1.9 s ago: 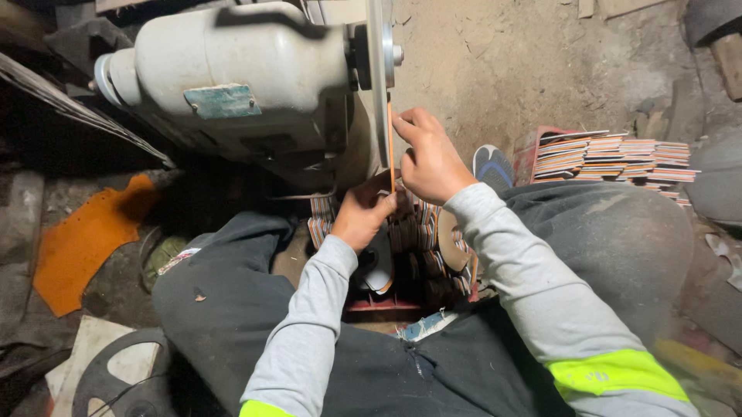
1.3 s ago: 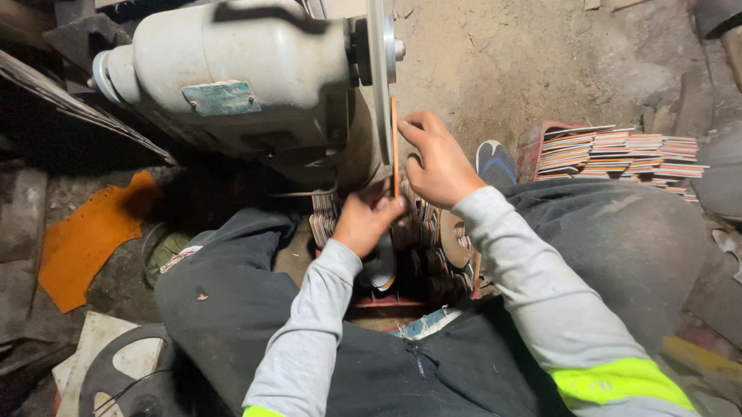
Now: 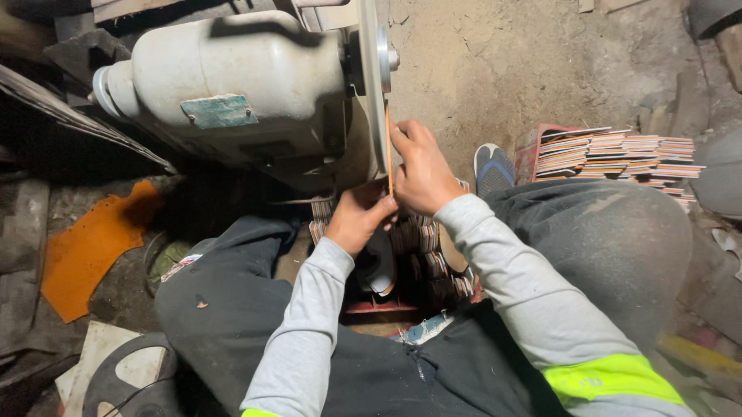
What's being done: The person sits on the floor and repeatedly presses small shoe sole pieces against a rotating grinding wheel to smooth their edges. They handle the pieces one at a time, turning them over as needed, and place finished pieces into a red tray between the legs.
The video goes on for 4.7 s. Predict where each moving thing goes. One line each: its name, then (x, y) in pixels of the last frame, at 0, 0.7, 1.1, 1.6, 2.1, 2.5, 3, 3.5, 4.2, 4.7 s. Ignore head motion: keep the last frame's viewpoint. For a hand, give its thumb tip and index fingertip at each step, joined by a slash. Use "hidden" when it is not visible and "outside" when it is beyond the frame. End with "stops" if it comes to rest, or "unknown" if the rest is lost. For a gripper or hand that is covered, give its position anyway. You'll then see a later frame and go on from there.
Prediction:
orange and dark gray curved sole piece: (388, 151) (415, 208) (409, 181) (388, 149) (401, 201) (393, 158) (392, 203) (389, 147) (422, 193) (394, 159)
left hand: (396, 198)/(397, 203) (416, 251)/(384, 225) (419, 243)/(396, 194) (409, 193)/(403, 173) (423, 251)/(391, 208) (413, 214)/(407, 183) (408, 252)/(375, 208) (408, 199)/(405, 176) (417, 238)/(398, 199) (408, 217)/(407, 189)
right hand: (407, 167)/(387, 123) (447, 214)/(435, 183) (427, 157)/(419, 157) (411, 152)/(385, 118) (426, 200)/(407, 187) (407, 159)/(392, 137) (420, 208)/(405, 195) (405, 146)/(386, 123) (421, 171)/(424, 175) (419, 161)/(391, 132)

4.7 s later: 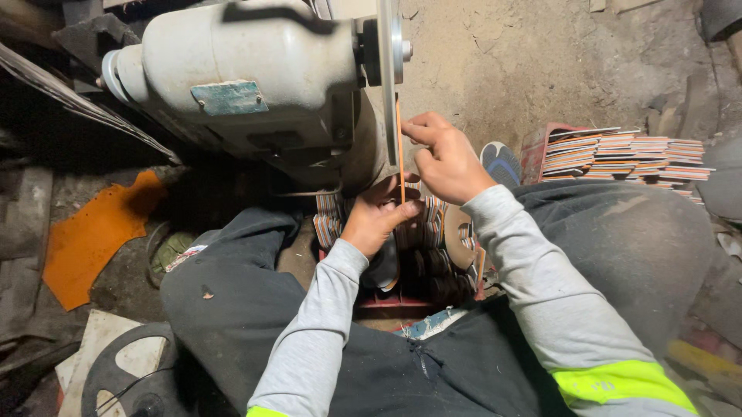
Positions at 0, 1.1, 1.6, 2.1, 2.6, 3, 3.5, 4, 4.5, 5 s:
orange and dark gray curved sole piece: (400, 151) (392, 152) (403, 191) (392, 145) (400, 145) (388, 143) (407, 164) (391, 147) (418, 198) (414, 179)
left hand: (413, 210)/(412, 182) (407, 204)/(408, 183) (406, 242)/(396, 210) (408, 200)/(409, 183) (412, 207)/(406, 186) (398, 189)/(402, 184) (416, 228)/(408, 199) (402, 209)/(405, 192) (448, 252)/(422, 226) (418, 230)/(390, 184)
right hand: (426, 153)/(397, 123) (410, 159)/(393, 127) (429, 185)/(414, 173) (411, 151)/(395, 124) (418, 155)/(405, 132) (407, 153)/(385, 118) (426, 175)/(406, 154) (410, 172)/(390, 131) (450, 212)/(435, 184) (449, 135)/(433, 135)

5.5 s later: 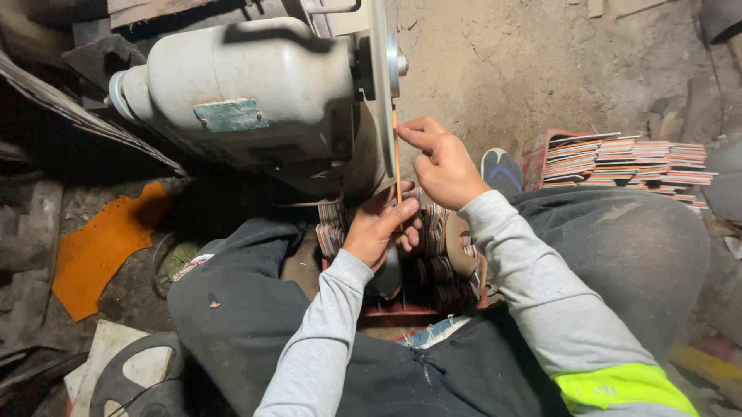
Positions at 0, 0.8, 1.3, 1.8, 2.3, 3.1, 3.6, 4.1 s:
orange and dark gray curved sole piece: (397, 156) (392, 169) (394, 209) (382, 170) (391, 209) (388, 175) (392, 215) (381, 218)
left hand: (411, 205)/(412, 187) (418, 207)/(419, 190) (416, 246)/(400, 215) (412, 209)/(411, 191) (410, 245)/(382, 219) (420, 216)/(418, 195) (400, 244)/(375, 225) (367, 216)/(362, 208)
right hand: (427, 161)/(397, 131) (428, 163)/(404, 135) (440, 198)/(418, 183) (429, 163)/(400, 135) (452, 193)/(428, 185) (426, 165)/(402, 143) (444, 171)/(424, 179) (423, 239)/(424, 226)

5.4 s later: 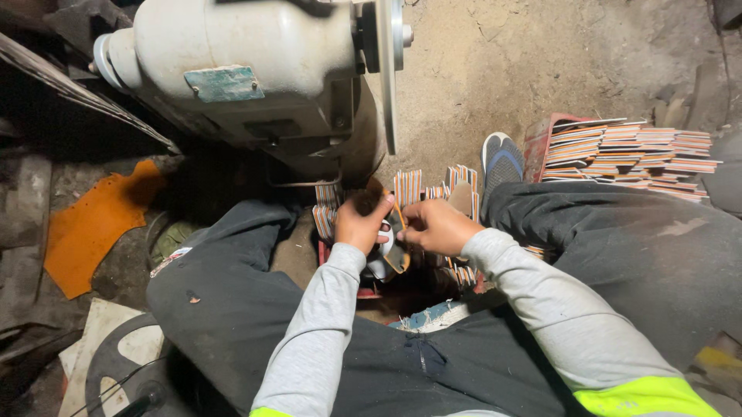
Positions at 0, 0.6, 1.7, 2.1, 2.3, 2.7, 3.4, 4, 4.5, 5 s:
orange and dark gray curved sole piece: (395, 214) (391, 241) (411, 257) stops
white and brown curved sole piece: (461, 206) (459, 210) (428, 228) (407, 139) (403, 134) (415, 181) (409, 179) (405, 136) (418, 165) (404, 140)
left hand: (391, 199)/(380, 199) (394, 223)/(366, 221) (418, 251)/(426, 248) (415, 188)/(415, 177) (414, 180)/(414, 169) (416, 229)/(400, 198) (411, 226)/(400, 191) (413, 182)/(416, 168) (420, 224)/(409, 187) (410, 190)/(413, 187)
right hand: (401, 237)/(406, 233) (454, 226)/(470, 220) (454, 207)/(437, 186) (418, 145)/(410, 117) (424, 138)/(406, 108) (443, 175)/(422, 159) (441, 179)/(418, 155) (425, 149)/(409, 103) (447, 170)/(428, 145) (415, 162)/(403, 117)

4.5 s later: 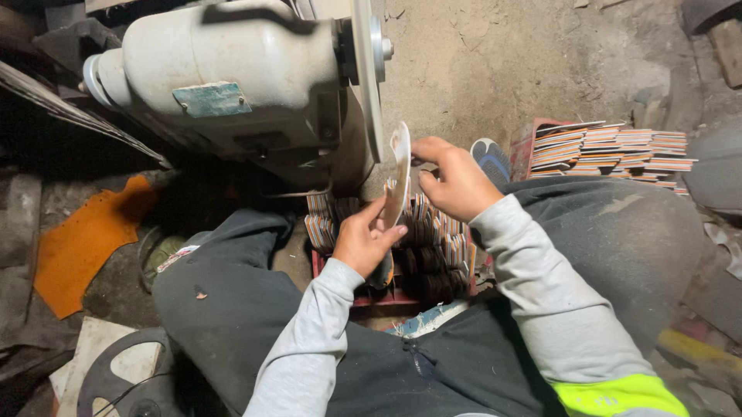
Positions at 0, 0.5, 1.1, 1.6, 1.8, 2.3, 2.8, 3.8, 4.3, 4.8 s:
white and brown curved sole piece: (399, 174) (384, 150) (407, 194) (402, 187) (386, 148) (386, 158) (394, 163) (392, 151) (390, 198) (389, 145)
left hand: (405, 231)/(393, 195) (394, 198)/(397, 195) (436, 259)/(408, 237) (419, 241)/(396, 189) (412, 200)/(401, 175) (409, 214)/(400, 185) (420, 215)/(405, 176) (414, 204)/(406, 179) (413, 250)/(386, 207) (411, 199)/(402, 173)
right hand: (428, 177)/(409, 153) (397, 171)/(383, 128) (433, 216)/(417, 173) (422, 158)/(414, 151) (411, 148)/(387, 123) (417, 164)/(389, 134) (414, 163)/(400, 147) (409, 152)/(391, 132) (423, 201)/(401, 183) (406, 144)/(390, 126)

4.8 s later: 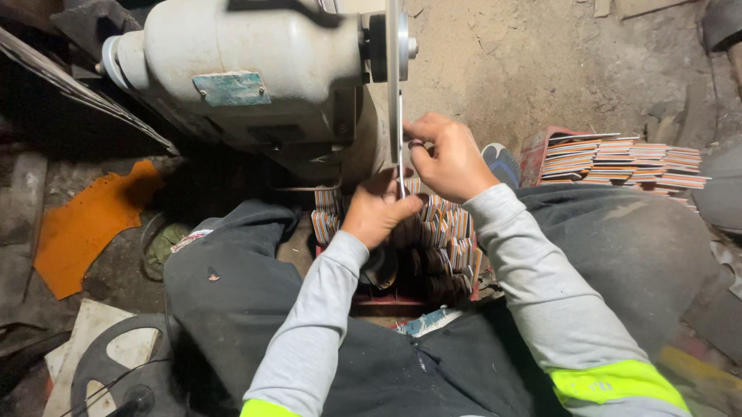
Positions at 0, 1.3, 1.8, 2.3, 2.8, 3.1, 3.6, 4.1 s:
white and brown curved sole piece: (400, 148) (397, 195) (413, 203) (437, 185) (409, 163) (395, 141) (407, 196) (400, 228)
left hand: (419, 203)/(410, 177) (398, 248)/(374, 209) (401, 254)/(387, 202) (425, 250)/(400, 216) (422, 217)/(426, 204) (406, 177)/(415, 172) (401, 242)/(393, 209) (379, 235)/(379, 243)
right hand: (417, 148)/(403, 129) (442, 190)/(424, 187) (446, 186)/(431, 161) (438, 210)/(446, 189) (427, 172)/(411, 137) (418, 147)/(398, 107) (449, 198)/(420, 174) (427, 234)/(422, 217)

